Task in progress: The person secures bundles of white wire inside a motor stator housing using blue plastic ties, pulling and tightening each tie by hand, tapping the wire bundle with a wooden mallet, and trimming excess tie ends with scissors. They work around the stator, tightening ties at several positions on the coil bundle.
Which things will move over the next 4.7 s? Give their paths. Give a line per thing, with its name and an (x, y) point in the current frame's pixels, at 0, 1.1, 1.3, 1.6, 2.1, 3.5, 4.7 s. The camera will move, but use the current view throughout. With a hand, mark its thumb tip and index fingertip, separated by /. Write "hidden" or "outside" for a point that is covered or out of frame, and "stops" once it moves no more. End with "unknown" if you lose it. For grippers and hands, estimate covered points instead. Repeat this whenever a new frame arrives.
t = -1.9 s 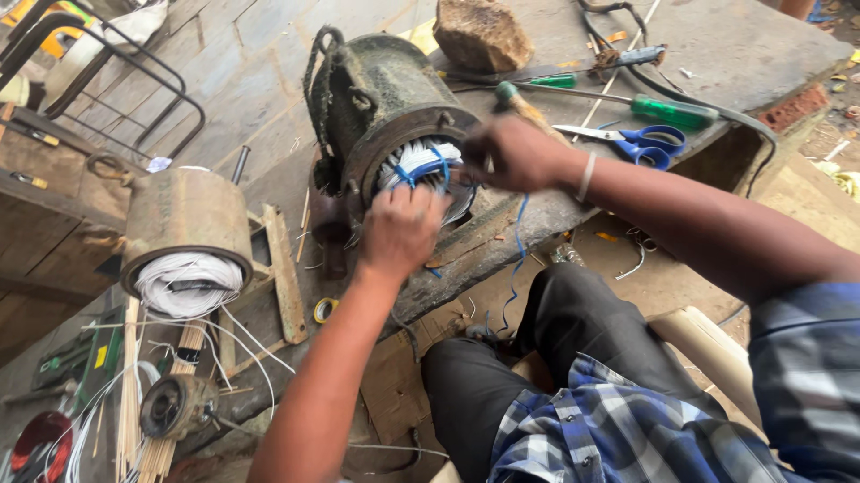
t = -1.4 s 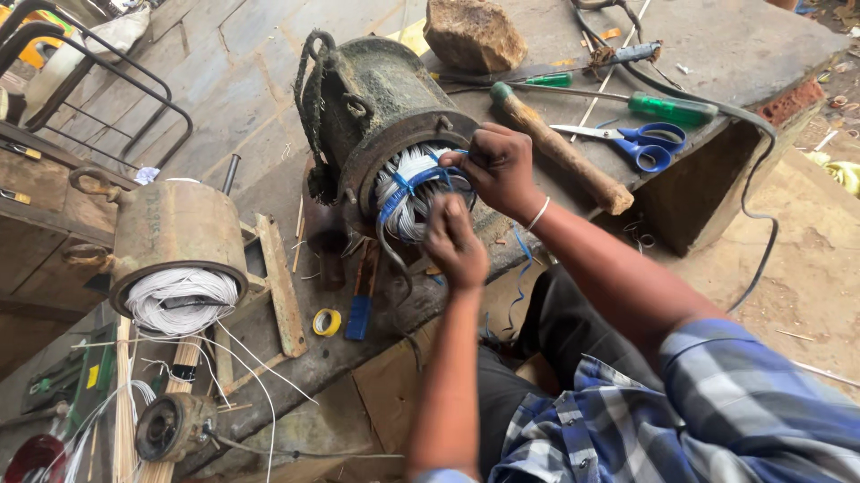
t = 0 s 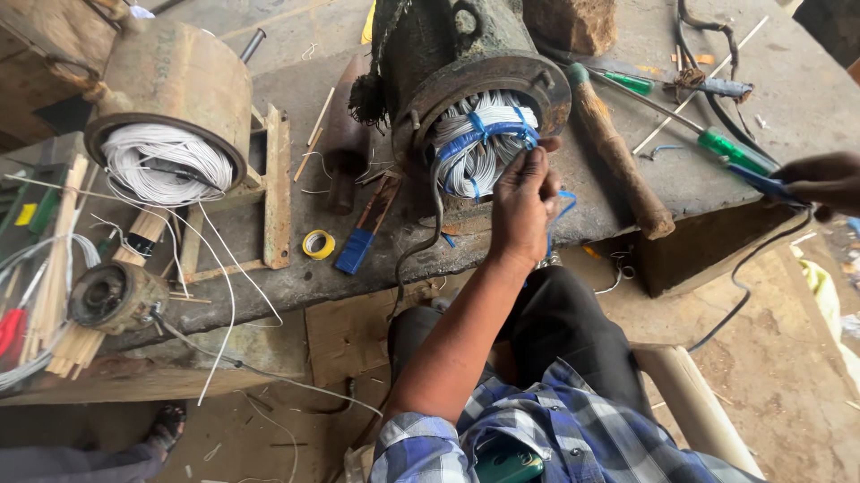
blue-handled scissors: (769, 185) (608, 92) (608, 94) (609, 94) (714, 176) hidden (677, 161)
blue plastic tie strip: (562, 201) (564, 182) (566, 182) (565, 183) (539, 297) (537, 290) (534, 285)
grey motor lead cable: (438, 225) (438, 225) (438, 225) (438, 225) (438, 225) (382, 103) (374, 215)
left hand: (541, 152)/(558, 145) (560, 159)/(581, 155) (560, 160)/(580, 156) (566, 164)/(586, 164) (544, 302)/(551, 306) (360, 119)/(359, 95) (477, 143)/(435, 139)
right hand: (763, 191)/(753, 190) (648, 73)/(633, 45) (639, 79)/(625, 51) (651, 75)/(641, 58) (723, 192)/(734, 176) (543, 290)/(543, 286) (547, 292)/(542, 286)

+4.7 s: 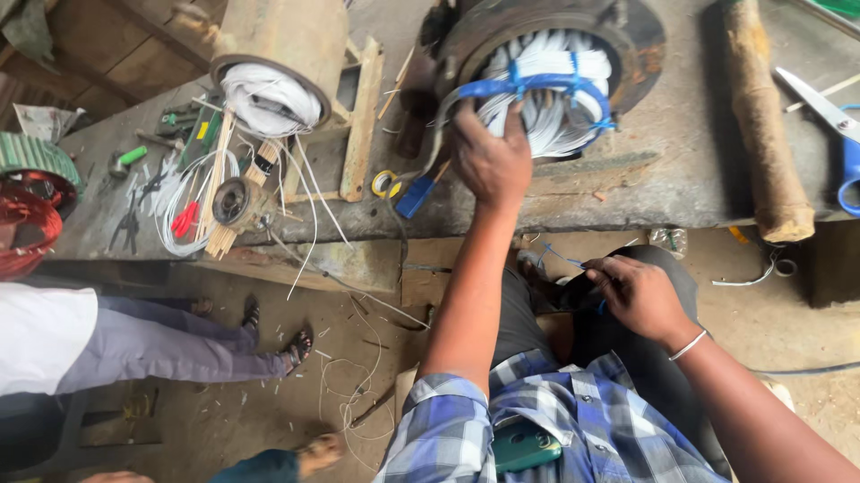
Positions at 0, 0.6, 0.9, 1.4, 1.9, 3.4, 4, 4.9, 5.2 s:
wooden mallet stick with green tip: (763, 118) (763, 118) (763, 118) (763, 118) (763, 118) (763, 118) (763, 118) (745, 128) (712, 232)
blue plastic tie strip: (580, 266) (569, 175) (520, 242) (528, 218) (465, 177) (460, 171) (481, 203) (444, 192) (444, 200)
left hand: (519, 100)/(470, 94) (489, 149)/(456, 118) (459, 147)/(446, 110) (470, 134)/(465, 105) (461, 226)/(464, 210) (458, 170)/(456, 166) (487, 226)/(504, 200) (431, 212)/(443, 225) (431, 215)/(444, 229)
right hand: (593, 277)/(591, 269) (579, 194)/(575, 176) (511, 123)/(513, 117) (512, 100)/(515, 104) (482, 192)/(475, 175) (500, 147)/(502, 125) (487, 236)/(482, 251) (716, 179)/(785, 173) (653, 286)/(646, 284)

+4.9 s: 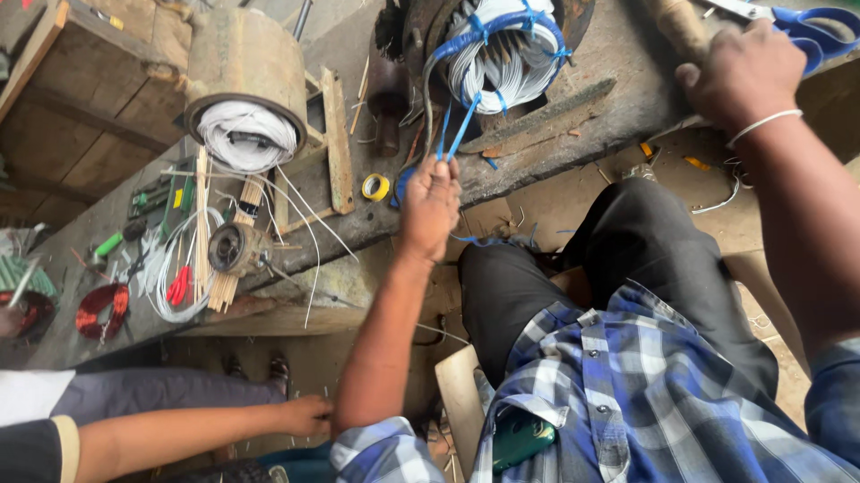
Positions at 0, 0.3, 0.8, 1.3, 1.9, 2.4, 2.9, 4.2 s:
wooden mallet stick with green tip: (685, 32) (695, 100) (639, 249) (628, 214) (552, 186) (528, 195) (628, 240) (543, 169)
right hand: (677, 78)/(730, 56) (662, 158)/(653, 166) (551, 254)/(547, 266) (541, 262)/(543, 266) (545, 252)/(540, 220) (547, 238)/(536, 212) (563, 251)/(559, 225) (548, 208)/(531, 222)

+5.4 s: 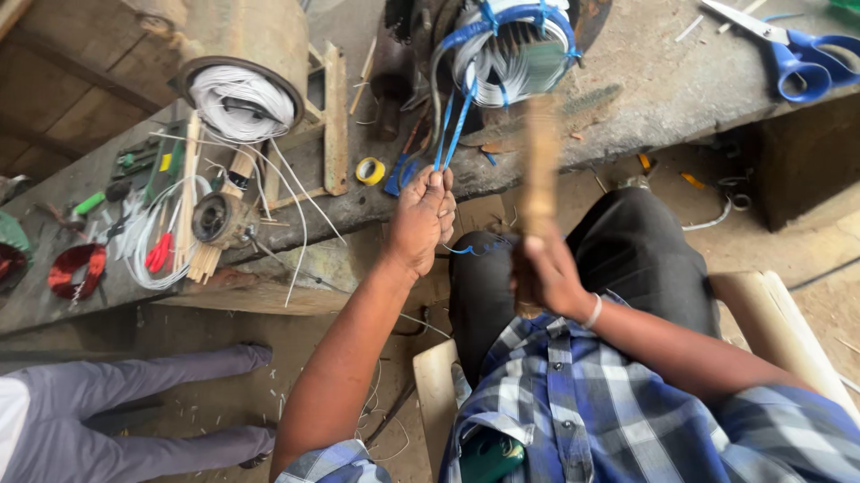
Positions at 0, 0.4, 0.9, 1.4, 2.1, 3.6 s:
wooden mallet stick with green tip: (540, 181) (661, 46) (646, 44) stops
blue plastic tie strip: (449, 148) (484, 147) (470, 130) (475, 148) (472, 111) (465, 93)
left hand: (439, 175)/(451, 186) (483, 169)/(494, 167) (477, 149)/(490, 150) (467, 126)/(479, 132) (447, 153)/(453, 151) (502, 143)/(495, 135)
right hand: (537, 244)/(527, 229) (634, 92)/(655, 62) (536, 99)/(537, 125) (495, 184)/(499, 210) (488, 114)/(482, 115) (472, 132)/(464, 114)

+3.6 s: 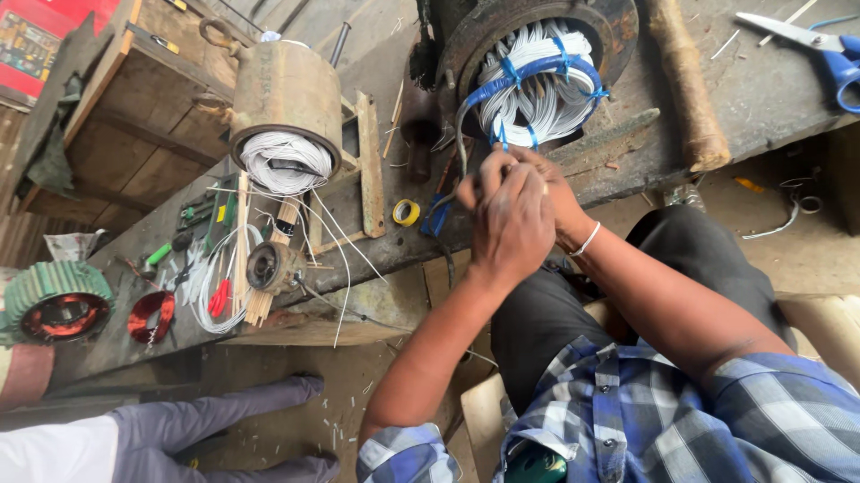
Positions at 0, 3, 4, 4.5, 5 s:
blue plastic tie strip: (503, 140) hidden hidden hidden (539, 118)

